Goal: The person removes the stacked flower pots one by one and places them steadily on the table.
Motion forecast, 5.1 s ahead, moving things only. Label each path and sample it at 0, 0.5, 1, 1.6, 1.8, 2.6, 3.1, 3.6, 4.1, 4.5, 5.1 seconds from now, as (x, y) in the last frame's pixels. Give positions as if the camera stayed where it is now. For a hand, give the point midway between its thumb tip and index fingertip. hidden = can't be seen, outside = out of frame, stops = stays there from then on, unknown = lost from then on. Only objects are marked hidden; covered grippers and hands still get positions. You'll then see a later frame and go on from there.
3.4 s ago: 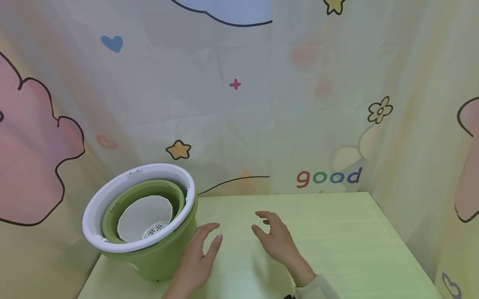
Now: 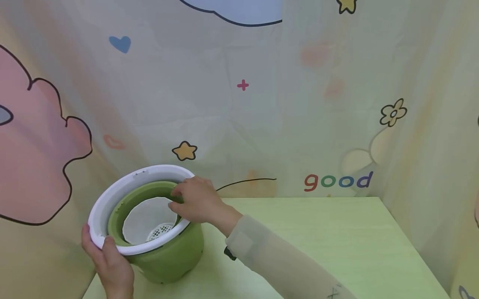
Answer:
small white flower pot: (150, 222) (150, 222) (150, 222) (151, 221) (151, 222) (150, 221) (149, 220) (146, 216) (144, 216) (143, 214) (143, 211)
right hand: (177, 197) (175, 202) (182, 206) (184, 206) (183, 206) (181, 204) (182, 203) (180, 201) (179, 198) (179, 196) (179, 193)

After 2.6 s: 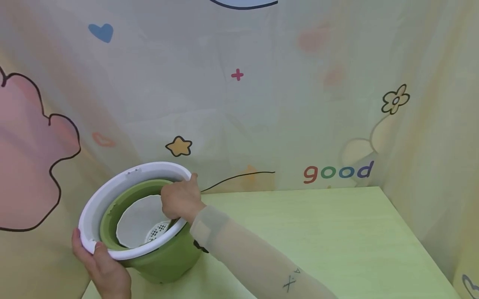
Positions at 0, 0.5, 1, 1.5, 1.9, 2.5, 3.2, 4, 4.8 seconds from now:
small white flower pot: (144, 222) (143, 221) (139, 217) (137, 217) (137, 215) (136, 212) (139, 211) (134, 208) (131, 202)
right hand: (177, 203) (177, 202) (176, 200) (174, 197) (174, 195) (174, 192) (174, 191) (171, 190) (170, 183)

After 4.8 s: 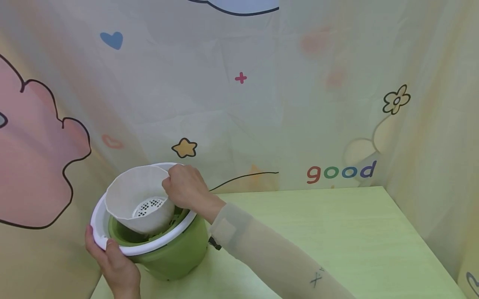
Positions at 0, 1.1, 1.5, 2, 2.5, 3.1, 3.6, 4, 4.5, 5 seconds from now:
small white flower pot: (140, 200) (138, 193) (141, 190) (143, 186) (149, 178) (160, 164) (173, 155) (188, 149) (206, 144) (218, 147)
right hand: (177, 182) (180, 176) (182, 174) (186, 172) (194, 165) (204, 155) (211, 148) (222, 142) (235, 135) (245, 138)

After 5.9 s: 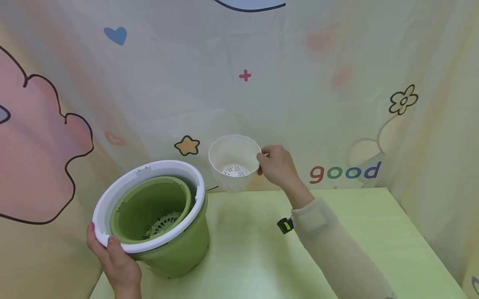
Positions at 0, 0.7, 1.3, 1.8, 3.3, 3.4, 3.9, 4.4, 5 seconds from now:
small white flower pot: (234, 163) (238, 174) (241, 179) (242, 184) (243, 191) stops
right hand: (257, 156) (258, 165) (259, 171) (261, 175) (262, 185) (262, 185) (261, 185) (259, 186) (262, 182)

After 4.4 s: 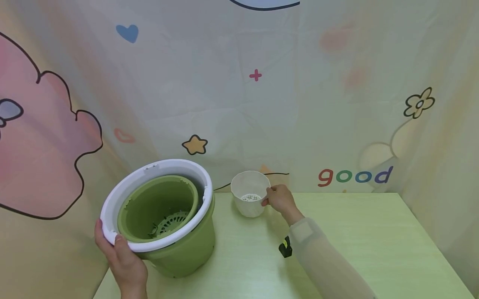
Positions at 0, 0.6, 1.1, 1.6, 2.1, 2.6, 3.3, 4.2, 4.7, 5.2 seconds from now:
right hand: (267, 188) (270, 184) (264, 178) (255, 177) (238, 176) (221, 175) (202, 180) (197, 192) (198, 195) (199, 195)

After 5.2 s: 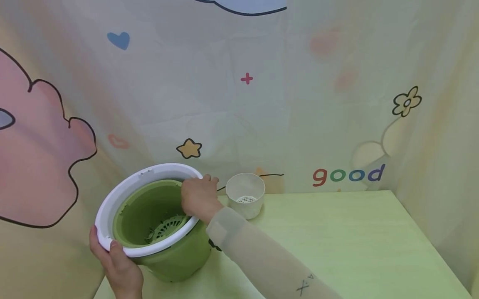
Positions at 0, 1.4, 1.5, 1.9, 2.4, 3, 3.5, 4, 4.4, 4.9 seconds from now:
medium green flower pot: (153, 214) (151, 211) (150, 210) (153, 210) (148, 208) (149, 204) (151, 198) (150, 198) (149, 198) (147, 194)
right hand: (194, 198) (193, 195) (193, 194) (193, 193) (192, 189) (193, 181) (195, 176) (196, 176) (195, 175) (192, 170)

